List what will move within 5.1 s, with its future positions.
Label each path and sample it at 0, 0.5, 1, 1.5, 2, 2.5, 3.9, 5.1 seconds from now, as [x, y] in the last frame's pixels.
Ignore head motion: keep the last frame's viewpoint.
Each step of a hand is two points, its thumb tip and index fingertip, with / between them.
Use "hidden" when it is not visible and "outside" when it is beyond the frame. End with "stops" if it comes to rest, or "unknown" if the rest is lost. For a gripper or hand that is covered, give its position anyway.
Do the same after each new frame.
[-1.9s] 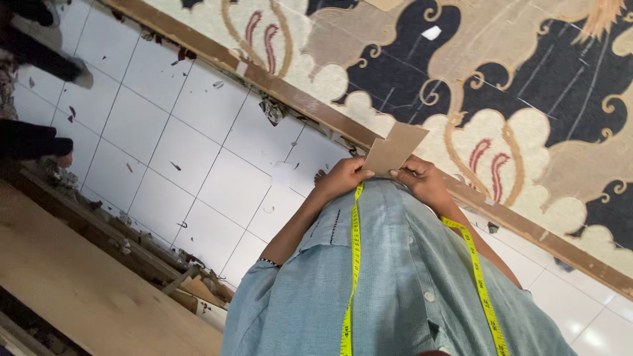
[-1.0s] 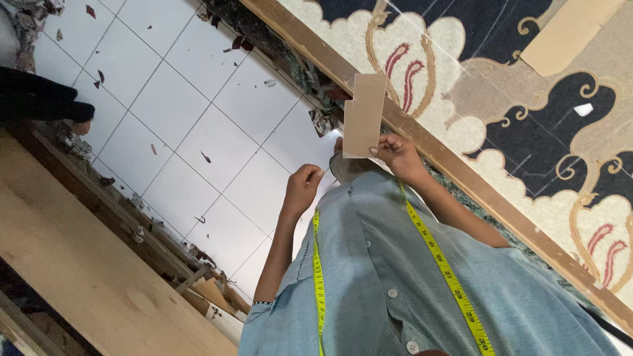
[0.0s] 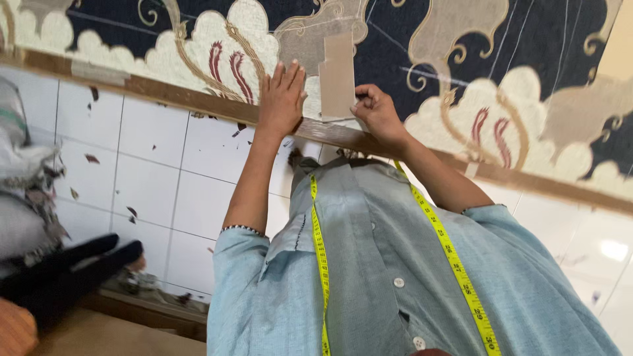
brown cardboard pattern piece: [337, 76] [313, 76] [308, 78] [301, 76] [298, 77] [292, 77] stops
white tailor's chalk: hidden hidden hidden hidden hidden hidden [369, 149] [413, 134]
left hand: [302, 94]/[300, 71] [268, 104]/[265, 77] [258, 108]/[258, 90] [280, 116]/[284, 104] [280, 119]/[283, 107] [276, 120]/[278, 111] [256, 124]/[259, 110] [271, 122]/[276, 108]
right hand: [351, 108]/[351, 95] [324, 112]/[334, 100] [318, 115]/[328, 102] [314, 116]/[324, 102] [310, 118]/[319, 103] [304, 120]/[312, 105] [361, 153]/[367, 140] [409, 134]/[415, 134]

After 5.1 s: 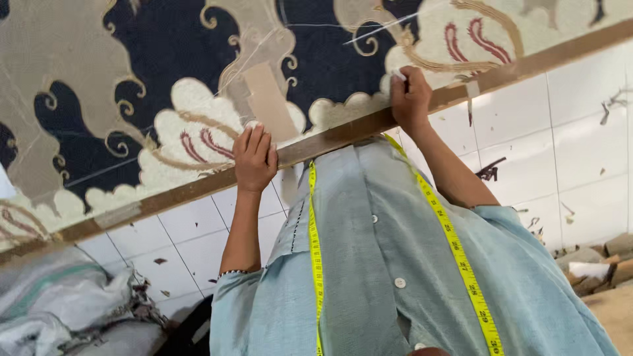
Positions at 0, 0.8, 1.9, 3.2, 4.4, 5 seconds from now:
white tailor's chalk: [399, 75] [398, 70] [398, 72] [342, 101] [294, 118] [296, 116]
left hand: [272, 148]/[268, 134] [272, 143]/[267, 129] [247, 141]/[245, 128] [276, 124]/[270, 105] [278, 127]/[270, 101] [278, 125]/[269, 99]
right hand: [395, 78]/[400, 74] [395, 71]/[399, 71] [393, 71]/[396, 73] [341, 102]/[344, 104] [294, 124]/[294, 117] [295, 122]/[295, 113]

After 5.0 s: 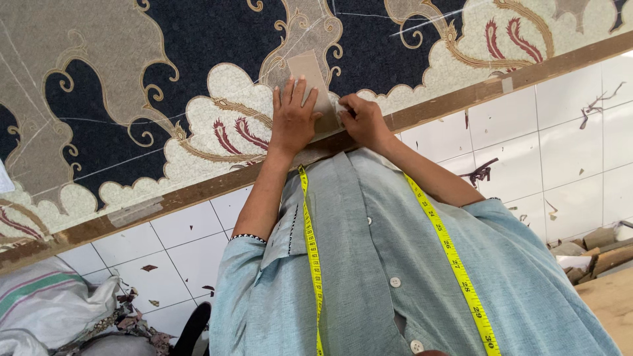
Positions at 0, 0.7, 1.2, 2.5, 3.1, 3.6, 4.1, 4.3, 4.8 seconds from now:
white tailor's chalk: [342, 107] [333, 90] [330, 99] [323, 56] [336, 88] [347, 115] hidden hidden hidden
left hand: [320, 116]/[315, 89] [319, 117]/[316, 90] [309, 117]/[313, 90] [320, 115]/[318, 81] [319, 120]/[317, 72] stops
right hand: [340, 113]/[341, 103] [335, 93]/[334, 85] [330, 101]/[332, 99] [325, 60]/[326, 53] [325, 67]/[329, 69] [352, 120]/[349, 113] [314, 64]/[306, 59] [307, 61]/[300, 56] [298, 64]/[299, 60]

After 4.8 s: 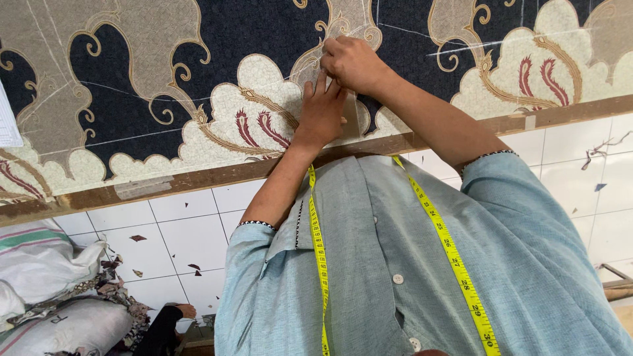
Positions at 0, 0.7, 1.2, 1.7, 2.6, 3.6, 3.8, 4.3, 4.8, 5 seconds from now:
brown cardboard pattern piece: [344, 105] [340, 100] [341, 102] [332, 116] [341, 107] [344, 106] [343, 106] [339, 119] [330, 107] [331, 102]
white tailor's chalk: hidden [396, 102] [368, 112] [325, 87] [321, 95] [314, 105] [310, 106] [332, 118] [352, 129] [346, 118]
left hand: [343, 123]/[346, 79] [339, 123]/[337, 98] [306, 86]/[315, 75] [339, 71]/[350, 66] [344, 71]/[357, 66] [331, 99]/[341, 88] [331, 102]/[337, 89] [327, 103]/[338, 91] [319, 122]/[313, 95] [326, 128]/[317, 107]
right hand: [331, 69]/[332, 66] [402, 104]/[402, 101] [372, 115]/[372, 111] [329, 90]/[329, 87] [326, 101]/[324, 94] [318, 112]/[318, 106] [313, 112]/[311, 104] [329, 169]/[327, 162] [353, 130]/[357, 131] [347, 119]/[350, 123]

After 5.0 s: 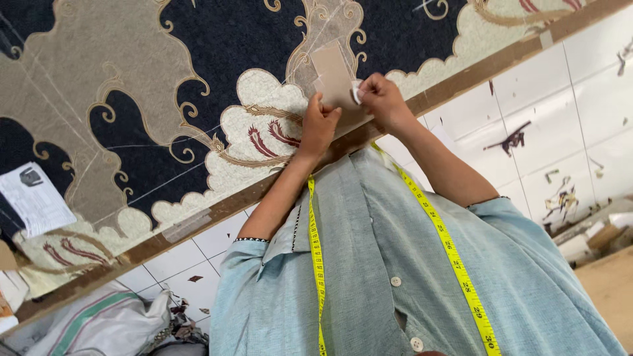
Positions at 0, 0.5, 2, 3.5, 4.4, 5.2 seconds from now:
brown cardboard pattern piece: [336, 83] [303, 115] [437, 127] [434, 136] [358, 189] [360, 185]
white tailor's chalk: [356, 93] [335, 157] hidden hidden hidden hidden
left hand: [339, 110]/[324, 93] [305, 133]/[309, 133] [429, 159]/[428, 153] [367, 186]/[360, 179] [329, 235]/[328, 236] [327, 221]/[325, 216]
right hand: [358, 94]/[362, 96] [336, 156]/[341, 151] [417, 159]/[414, 143] [445, 141]/[444, 136] [372, 189]/[368, 183] [375, 187]/[374, 187]

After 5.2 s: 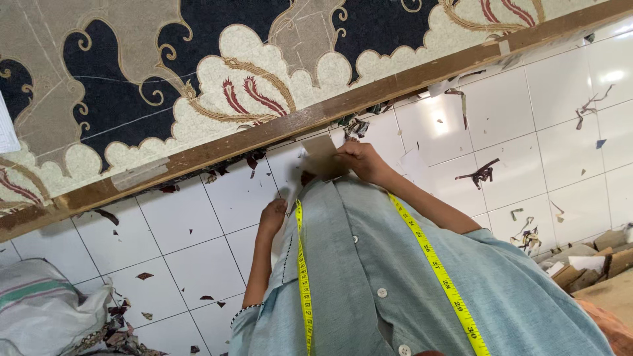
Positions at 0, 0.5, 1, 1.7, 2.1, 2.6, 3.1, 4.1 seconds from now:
brown cardboard pattern piece: [323, 156] [358, 121] [391, 75] [397, 80] [393, 78] [411, 94] [407, 107] [440, 100]
left hand: [289, 199]/[288, 196] [355, 137]/[352, 133] [389, 93]/[387, 93] [391, 96]/[390, 98] [388, 95]/[386, 95] [398, 105]/[394, 103] [390, 115]/[385, 115] [431, 112]/[426, 113]
right hand: [337, 157]/[336, 158] [375, 119]/[371, 122] [439, 102]/[434, 117] [444, 114]/[436, 124] [430, 116]/[425, 122] [426, 128]/[422, 130] [423, 125]/[419, 126] [474, 112]/[468, 112]

